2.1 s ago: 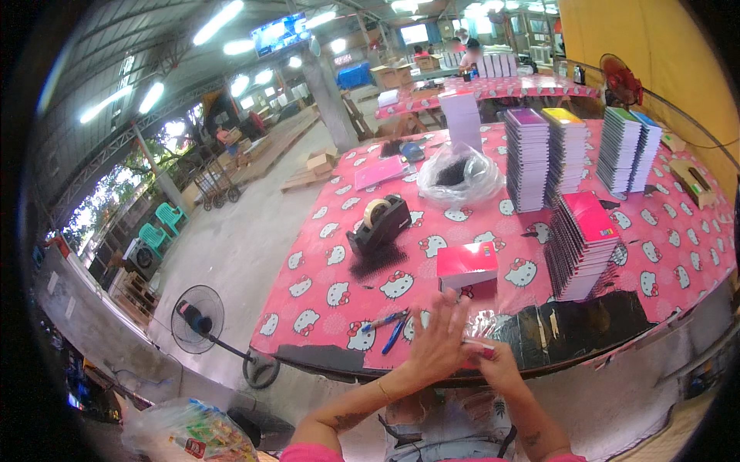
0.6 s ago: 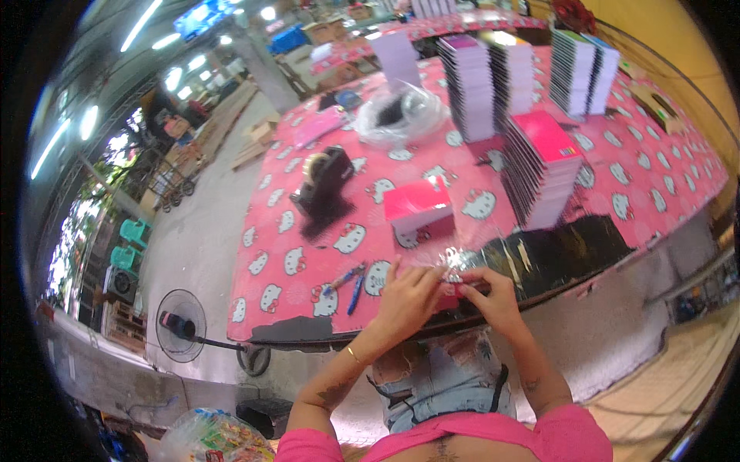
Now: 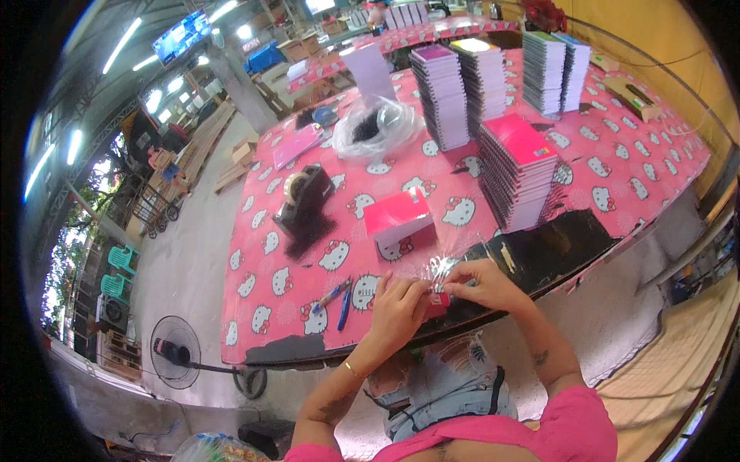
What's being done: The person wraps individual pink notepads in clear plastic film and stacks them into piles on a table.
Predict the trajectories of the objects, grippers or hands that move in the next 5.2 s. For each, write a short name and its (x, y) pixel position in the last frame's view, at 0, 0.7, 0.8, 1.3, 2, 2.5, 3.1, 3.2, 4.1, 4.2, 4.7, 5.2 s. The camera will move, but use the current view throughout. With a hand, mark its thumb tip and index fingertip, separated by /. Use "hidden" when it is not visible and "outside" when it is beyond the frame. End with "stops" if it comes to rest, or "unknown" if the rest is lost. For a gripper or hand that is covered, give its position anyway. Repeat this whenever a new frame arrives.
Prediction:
pink notepad: (435, 298) (437, 303) (439, 301) (504, 150) (507, 125) (519, 136) stops
pink notepad: (395, 211) (395, 211) (395, 211) (395, 211) (395, 211) (394, 208) (435, 276) (438, 283) (434, 287) stops
black spiral binding coil: hidden hidden hidden hidden hidden hidden hidden hidden hidden (319, 232) (371, 281) (373, 280)
left hand: (429, 296)/(427, 284) (429, 302)/(431, 287) (426, 299)/(427, 286) (397, 295)/(399, 282) (411, 272)/(409, 258) (403, 236)/(400, 221) (410, 291)/(413, 272) (409, 292)/(415, 272) (328, 240)/(324, 234) (340, 243)/(335, 234) (396, 290)/(391, 273) (395, 288)/(391, 278)
right hand: (448, 287)/(448, 284) (449, 285)/(454, 279) (444, 282)/(454, 272) (518, 166)/(532, 118) (496, 147)/(505, 123) (465, 220)/(463, 180) (443, 271)/(448, 255) (445, 285)/(446, 269) (444, 290)/(439, 276) (445, 291)/(441, 278) stops

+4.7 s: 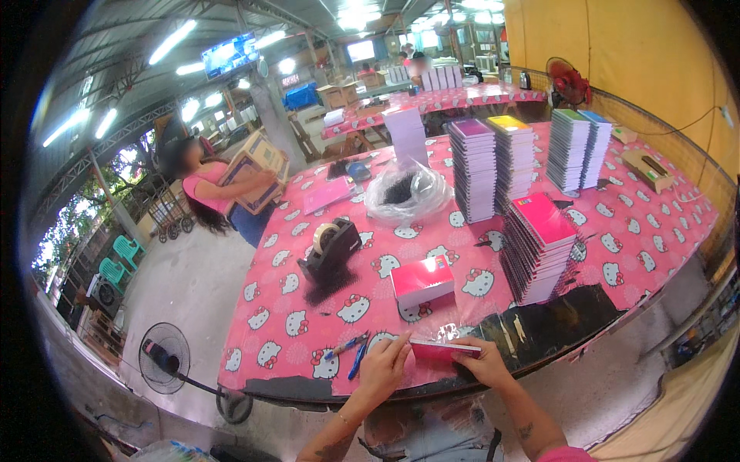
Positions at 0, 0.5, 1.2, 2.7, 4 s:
black spiral binding coil: (387, 338) (390, 338) (389, 337) (397, 343) (435, 346)
left hand: (411, 349)/(408, 334) (410, 347)/(408, 338) (416, 349)/(413, 338) (433, 373)/(411, 337) (451, 385)/(436, 351)

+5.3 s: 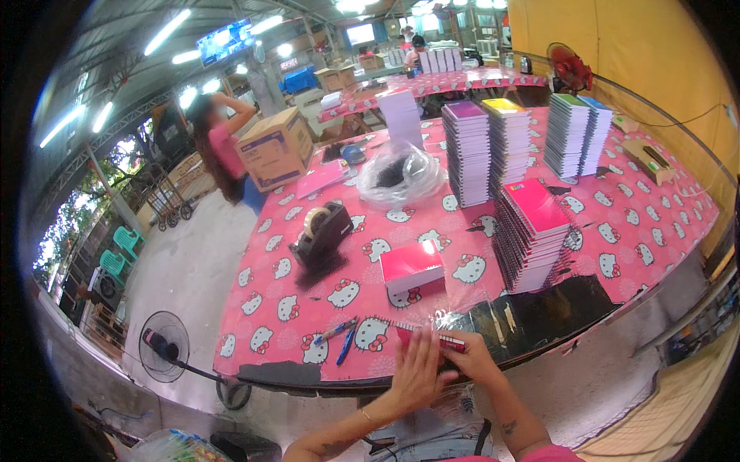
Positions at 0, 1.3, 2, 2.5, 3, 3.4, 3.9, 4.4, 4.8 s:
pink notepad: (439, 344) (447, 349) (453, 350) (454, 353) (453, 358) (463, 312) (534, 197) (532, 200) (535, 204)
black spiral binding coil: (428, 334) (443, 338) (447, 342) (451, 343) (449, 345) hidden hidden hidden hidden
left hand: (454, 370)/(430, 330) (443, 347)/(443, 333) (447, 352)/(448, 339) (444, 354)/(451, 339) (445, 355)/(453, 340) (424, 330)/(415, 307) (421, 347)/(418, 332) (420, 345)/(417, 329) (411, 278)/(413, 264)
right hand: (439, 353)/(438, 334) (452, 347)/(455, 333) (465, 348)/(465, 337) (471, 344)/(467, 344) (464, 341)/(467, 335) (498, 330)/(485, 306) (553, 222)/(539, 202) (548, 233)/(536, 209) (526, 280)/(522, 254)

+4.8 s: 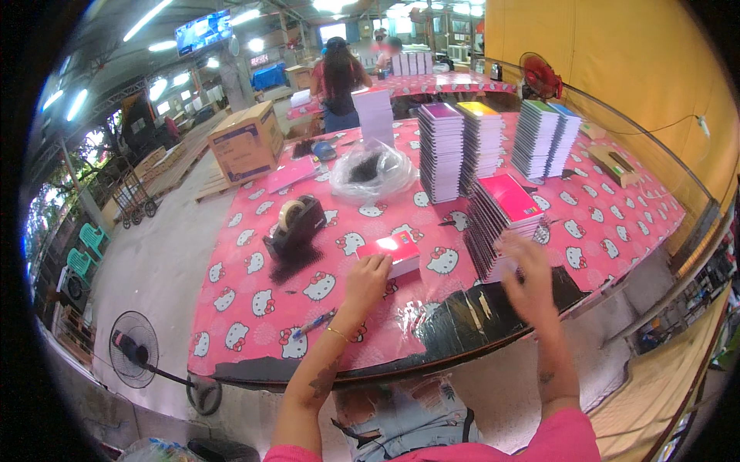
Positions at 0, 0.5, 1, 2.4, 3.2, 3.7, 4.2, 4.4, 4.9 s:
pink notepad: (387, 249) (418, 322) (415, 329) (407, 333) (409, 333) (410, 338) stops
black spiral binding coil: hidden hidden (290, 267) (343, 320) (351, 325) (357, 325) (360, 324) (368, 328) (368, 328)
left hand: (388, 270)/(389, 257) (406, 318)/(408, 309) (308, 266)/(305, 260) (355, 322)/(353, 310) (367, 330)/(365, 318) (383, 336)/(377, 318) (395, 333)/(373, 302) (386, 335)/(383, 323) (389, 334)/(381, 326)
right hand: (503, 267)/(500, 243) (441, 324)/(452, 298) (424, 332)/(429, 313) (420, 334)/(416, 323) (419, 335)/(413, 325) (418, 339)/(411, 328) stops

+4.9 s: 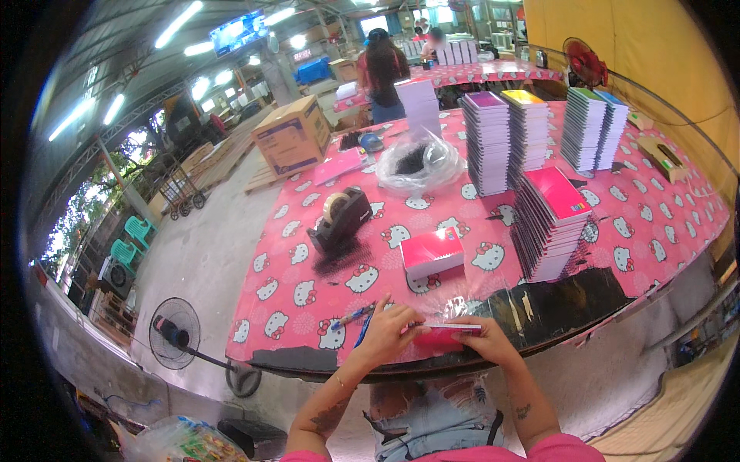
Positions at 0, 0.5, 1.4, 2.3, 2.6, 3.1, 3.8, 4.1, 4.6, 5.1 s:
pink notepad: (445, 337) (446, 336) (450, 340) (461, 337) (469, 336) (467, 333) (464, 331) (464, 334) (558, 184) (547, 183)
black spiral binding coil: (405, 323) (403, 322) (421, 331) (447, 330) (454, 329) (463, 325) (463, 324) (462, 326) hidden hidden
left hand: (426, 331)/(419, 322) (440, 344)/(419, 310) (457, 344)/(427, 305) (470, 356)/(451, 314) (466, 342)/(461, 314) (459, 336)/(460, 320) (460, 333)/(457, 318) (458, 339)/(459, 324) (442, 312)/(438, 288) (429, 270)/(424, 250)
right hand: (456, 339)/(448, 325) (453, 339)/(447, 326) (454, 343)/(447, 328) (454, 345)/(448, 330) (456, 345)/(452, 329) (469, 335)/(469, 320) (478, 327)/(475, 324) (474, 319)/(480, 312) (578, 188)/(579, 152) (543, 211)/(549, 178)

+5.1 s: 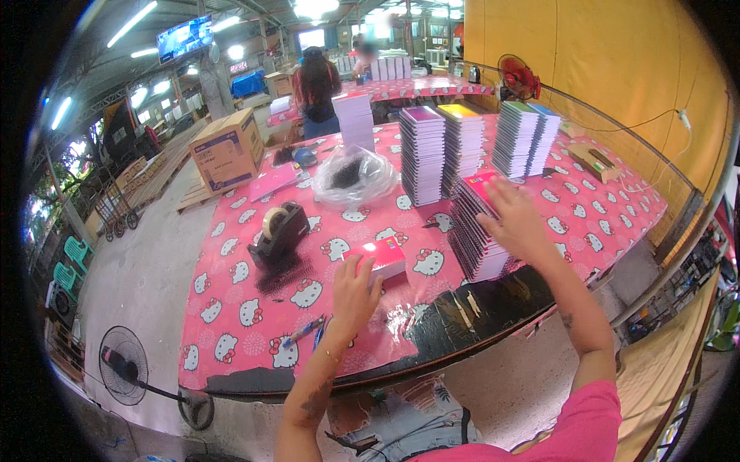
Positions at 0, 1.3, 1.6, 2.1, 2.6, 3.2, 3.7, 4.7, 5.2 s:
pink notepad: (377, 255) (410, 326) (400, 331) (402, 335) (403, 337) (401, 342) (402, 340) (408, 341) (407, 346)
black spiral binding coil: hidden (294, 263) (359, 327) (346, 322) (349, 323) (353, 330) (362, 328) (386, 332) (390, 338)
left hand: (376, 278)/(370, 259) (307, 265)/(300, 255) (364, 332)/(364, 323) (363, 327)/(360, 317) (370, 333)/(366, 320) (378, 338)/(370, 325) (396, 339)/(366, 303) (401, 346)/(390, 318) (392, 349)/(391, 338)
right hand: (484, 215)/(488, 184) (418, 331)/(416, 316) (409, 334)/(404, 322) (411, 334)/(405, 322) (411, 336)/(406, 327) (411, 343)/(404, 332) (404, 340)/(398, 326) (406, 345)/(399, 334) (406, 354)/(398, 343)

